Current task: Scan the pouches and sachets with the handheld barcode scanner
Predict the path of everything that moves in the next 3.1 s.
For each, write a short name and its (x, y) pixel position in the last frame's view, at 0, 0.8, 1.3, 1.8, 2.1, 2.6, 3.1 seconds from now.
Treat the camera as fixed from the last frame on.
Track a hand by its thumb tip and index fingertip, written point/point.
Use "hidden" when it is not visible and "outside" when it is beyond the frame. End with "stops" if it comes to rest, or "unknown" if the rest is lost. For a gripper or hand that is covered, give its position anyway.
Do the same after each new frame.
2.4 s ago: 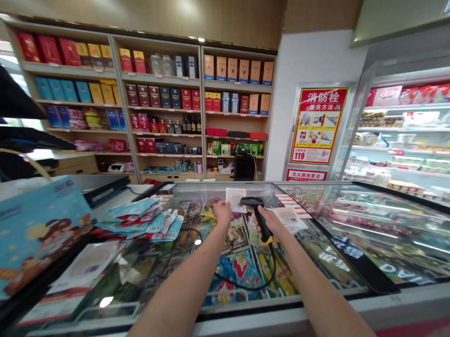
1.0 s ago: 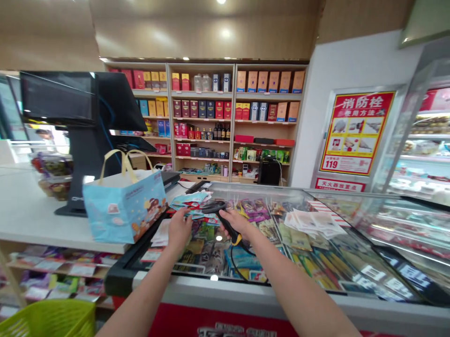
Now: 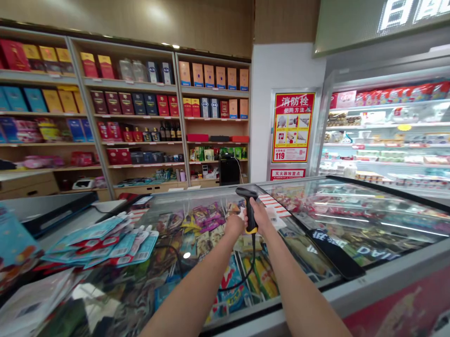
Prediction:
black and yellow barcode scanner: (250, 206) (245, 217) (245, 219) (239, 222) (218, 229) (127, 272) (86, 290)
small white sachet: hidden (221, 203) (222, 203) (218, 204) (189, 215) (78, 280) (11, 311)
right hand: (250, 197)/(245, 205) (241, 208)/(243, 218) (241, 210)/(241, 219) (236, 213)/(236, 221) (213, 219)/(215, 232) (115, 265)/(125, 274) (66, 283)/(78, 292)

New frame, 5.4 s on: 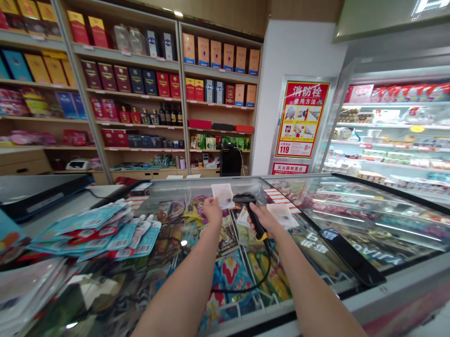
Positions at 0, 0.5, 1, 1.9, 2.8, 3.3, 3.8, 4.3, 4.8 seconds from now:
black and yellow barcode scanner: (252, 212) (250, 213) (248, 217) (117, 274) (195, 226) (255, 199) (257, 203) (252, 210) (251, 211)
small white sachet: hidden hidden (226, 199) (61, 272) (14, 292) stops
right hand: (247, 203)/(248, 212) (247, 205)/(246, 213) (245, 207)/(244, 216) (101, 266)/(110, 277) (189, 212)/(192, 227) (253, 188)/(248, 197) (256, 192)/(254, 202) (248, 201)/(247, 210) (247, 203)/(248, 212)

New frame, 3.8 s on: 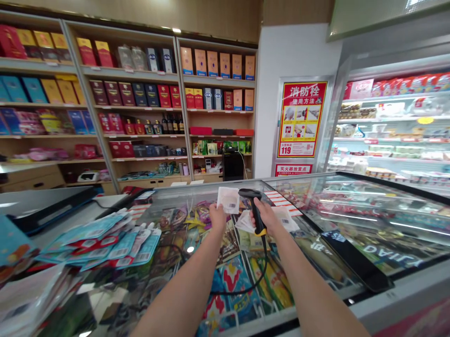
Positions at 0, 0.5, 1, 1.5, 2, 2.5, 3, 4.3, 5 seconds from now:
black and yellow barcode scanner: (255, 207) (250, 215) (249, 216) (225, 228) (133, 272) (67, 296) (154, 248) (252, 212) (249, 216)
small white sachet: (228, 200) (223, 199) (224, 200) (202, 212) (93, 265) (39, 298) (27, 297) stops
left hand: (220, 205)/(221, 204) (218, 205)/(217, 202) (219, 206)/(218, 204) (195, 217)/(194, 214) (64, 282)/(64, 276) outside (106, 260)/(112, 248) (221, 204)/(220, 202) (221, 204)/(220, 203)
right hand: (253, 197)/(252, 206) (245, 206)/(245, 215) (245, 207)/(246, 216) (221, 219)/(223, 230) (119, 263)/(131, 273) (45, 293)/(60, 302) (143, 237)/(149, 250) (249, 201)/(249, 210) (245, 206)/(246, 216)

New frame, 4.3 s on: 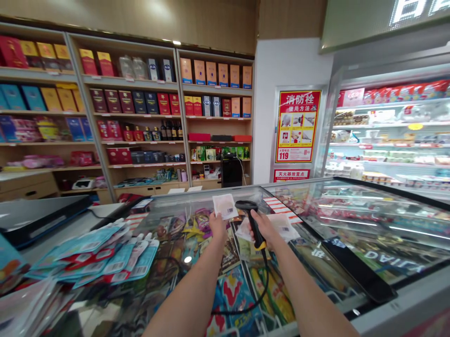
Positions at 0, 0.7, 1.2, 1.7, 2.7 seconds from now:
black and yellow barcode scanner: (252, 220) (250, 224) (231, 234) (137, 275) (152, 261)
small white sachet: (225, 206) (225, 206) (203, 215) (165, 236) outside
left hand: (221, 212)/(220, 210) (220, 212)/(220, 211) (196, 220)/(195, 217) unknown
right hand: (249, 209)/(250, 218) (245, 214)/(246, 224) (226, 223)/(228, 235) (124, 266)/(134, 278) (141, 250)/(149, 263)

